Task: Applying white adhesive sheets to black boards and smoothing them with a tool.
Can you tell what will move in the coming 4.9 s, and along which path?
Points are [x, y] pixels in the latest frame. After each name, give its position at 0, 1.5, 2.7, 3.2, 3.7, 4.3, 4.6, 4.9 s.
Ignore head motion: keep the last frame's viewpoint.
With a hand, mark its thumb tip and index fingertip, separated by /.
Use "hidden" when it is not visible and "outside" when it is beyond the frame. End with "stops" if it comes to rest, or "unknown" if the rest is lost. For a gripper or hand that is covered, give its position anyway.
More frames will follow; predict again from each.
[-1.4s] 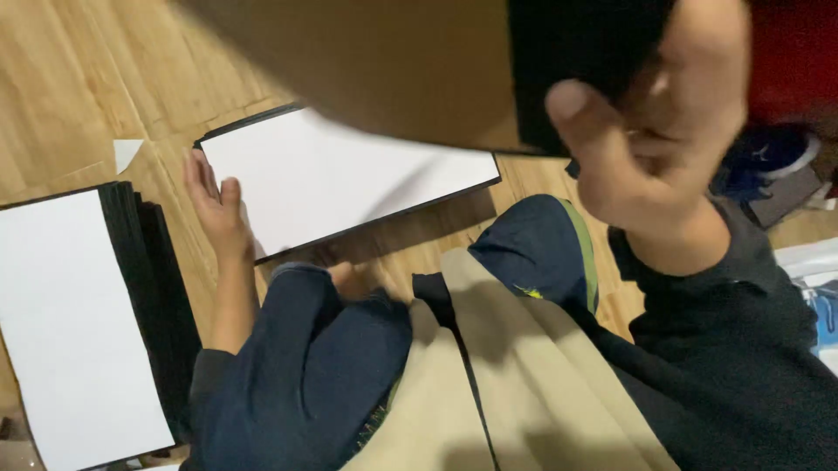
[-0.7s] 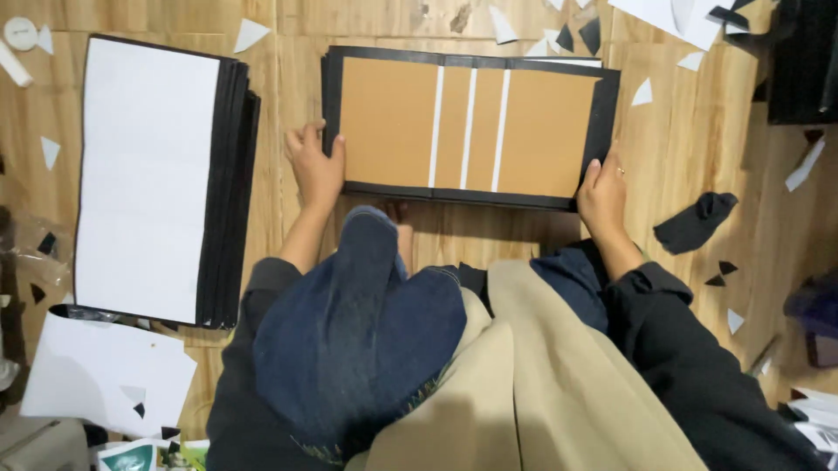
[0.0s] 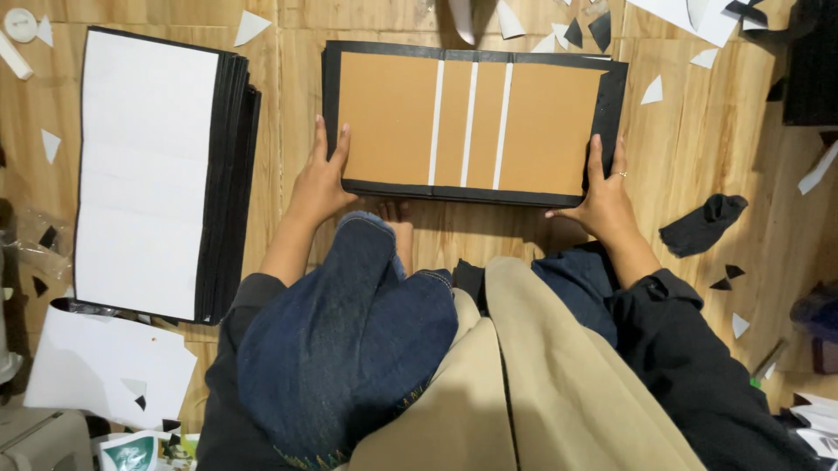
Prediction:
white adhesive sheet: hidden outside [534, 131] [618, 122] [501, 127] [491, 121] [490, 122] [475, 132]
left hand: [355, 204]/[349, 124] [448, 45]/[463, 22] [284, 11]/[197, 24] [259, 22]/outside [327, 84]/[328, 60] [334, 84]/[348, 51] [335, 86]/[346, 52] [334, 85]/[343, 56]
right hand: [548, 219]/[598, 131] outside [598, 168]/[510, 119] unknown

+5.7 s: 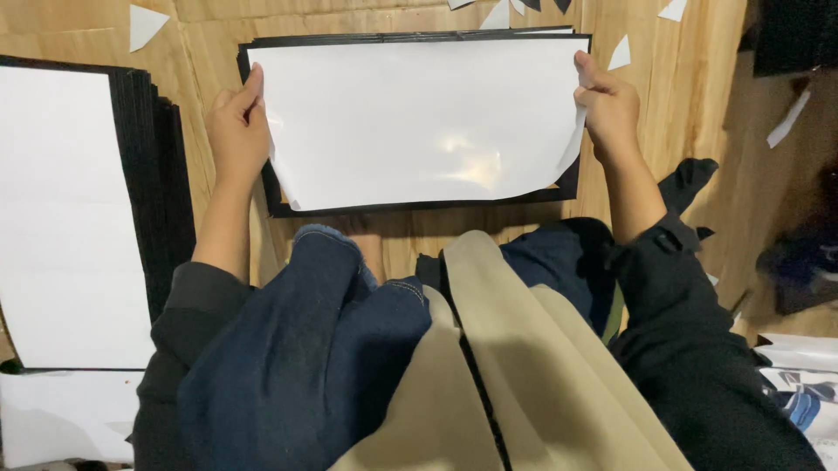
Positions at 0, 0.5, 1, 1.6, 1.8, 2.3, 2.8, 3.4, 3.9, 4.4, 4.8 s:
black cloth: [686, 184] [686, 184] [654, 145] [366, 105] [364, 45] [397, 41] [435, 124] [451, 199] [538, 21] [417, 178] [560, 132]
left hand: [256, 102]/[258, 67] [293, 178]/[251, 70] [315, 183]/[318, 98] [347, 169]/[315, 116] [355, 176]/[314, 117] [353, 176]/[313, 116] [353, 176]/[312, 118] [355, 175]/[310, 120] [333, 180]/[307, 125] [331, 181]/[307, 124] [303, 169]/[268, 131]
right hand: [582, 98]/[572, 67] [561, 177]/[610, 84] [665, 141]/[672, 109] [388, 128]/[360, 115] [396, 88]/[354, 67] [408, 59]/[398, 53] [448, 146]/[434, 127] [459, 201]/[442, 191] [510, 63]/[524, 16] [405, 224]/[410, 179] [545, 164]/[570, 131]

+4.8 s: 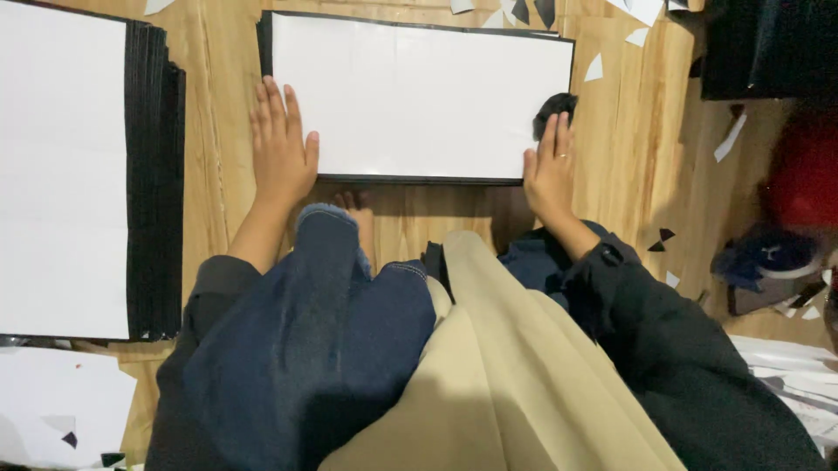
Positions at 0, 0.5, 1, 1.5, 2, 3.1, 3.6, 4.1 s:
black cloth: [554, 115] [533, 118] [514, 121] [563, 147] [465, 74] [350, 169] [431, 126] [358, 101]
left hand: [316, 132]/[288, 90] [305, 136]/[273, 97] [300, 135]/[274, 93] [298, 138]/[268, 99] [273, 132]/[264, 114] [266, 132]/[254, 98] [277, 126]/[259, 82] [330, 123]/[304, 77]
right hand: [537, 149]/[560, 120] [567, 78]/[590, 55] [519, 125]/[520, 116] [577, 154]/[574, 142] [449, 108]/[446, 64] [349, 185]/[320, 173] [441, 153]/[424, 137] [359, 102]/[359, 101]

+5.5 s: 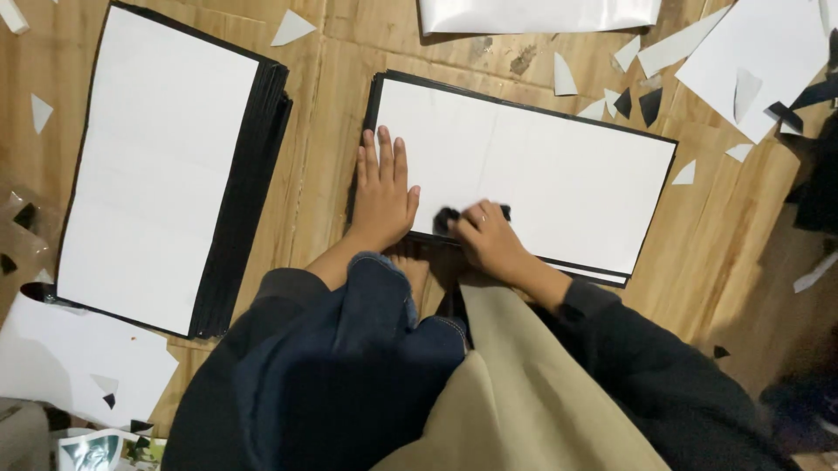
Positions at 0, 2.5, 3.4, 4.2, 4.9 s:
black cloth: [456, 220] [751, 268] stops
white adhesive sheet: [537, 13] [537, 13] [537, 13] outside [654, 90]
left hand: [418, 189]/[400, 142] [403, 165]/[395, 137] [367, 189]/[343, 174] [451, 33]/[454, 17] [528, 138]/[541, 119]
right hand: [453, 216]/[460, 218] outside [635, 186]/[675, 166] [640, 197]/[683, 175] [756, 121]/[800, 127]

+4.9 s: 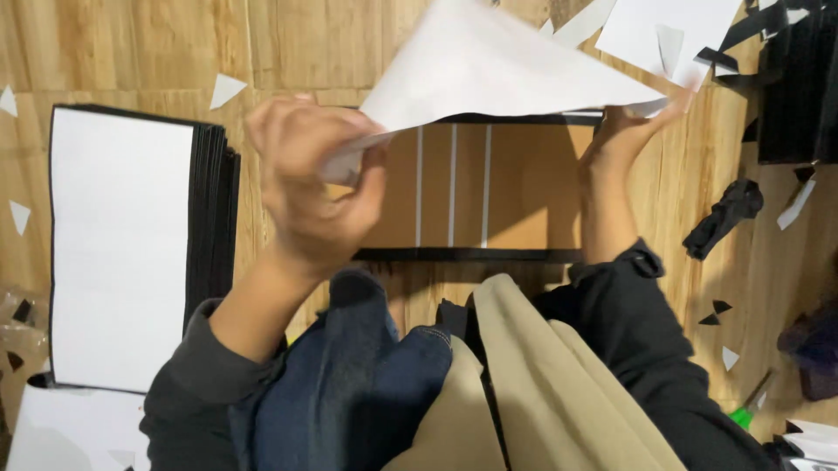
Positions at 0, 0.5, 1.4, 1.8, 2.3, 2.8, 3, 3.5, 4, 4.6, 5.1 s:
black cloth: [723, 218] [723, 218] [723, 218] [723, 218] [723, 218] [723, 218] [723, 218] [723, 218] [723, 218] [723, 216] [472, 159]
white adhesive sheet: [491, 72] [428, 289] [441, 204] [446, 175] [448, 174] [451, 179] stops
left hand: [375, 143]/[351, 125] [216, 169]/[66, 153] [304, 161]/[311, 141] [310, 144]/[309, 117] [311, 148]/[313, 122] [310, 151]/[312, 129] [307, 152]/[310, 129] [313, 153]/[312, 123] [415, 149]/[413, 108] [389, 212]/[378, 171] [353, 204]/[340, 161]
right hand: [640, 75]/[701, 68] [687, 174]/[708, 215] [604, 184]/[594, 166] [598, 159]/[592, 133] [596, 161]/[592, 137] [594, 162]/[593, 131] [594, 161]/[592, 132] [593, 160]/[592, 135] [452, 151]/[471, 112] [680, 227]/[726, 221] [488, 194]/[494, 136]

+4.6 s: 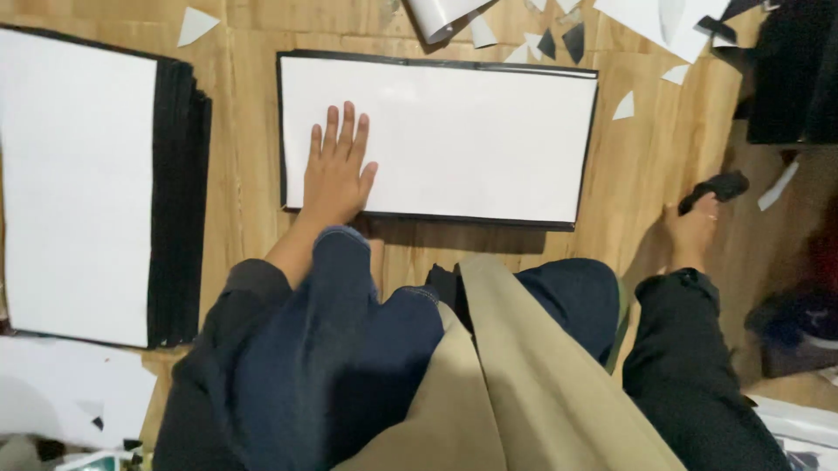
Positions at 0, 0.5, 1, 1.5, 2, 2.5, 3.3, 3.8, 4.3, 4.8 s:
black cloth: [712, 191] [463, 108] [411, 113] [414, 134] [391, 70] [385, 107] [440, 192] [463, 143] [627, 164] [679, 213]
left hand: [375, 163]/[365, 117] [338, 152]/[325, 104] [338, 157]/[324, 107] [339, 157]/[324, 109] [342, 159]/[324, 109] [338, 155]/[322, 107] [423, 195]/[416, 134] [423, 189]/[416, 131] [367, 164]/[341, 114] [338, 164]/[300, 122]
right hand: [669, 202]/[714, 197] [479, 149]/[489, 86] [421, 146]/[405, 122] [424, 151]/[419, 131] [409, 63]/[396, 57] [398, 119]/[388, 104] [446, 203]/[435, 196] [469, 145]/[462, 143] [641, 167]/[612, 146] [742, 181]/[781, 157]

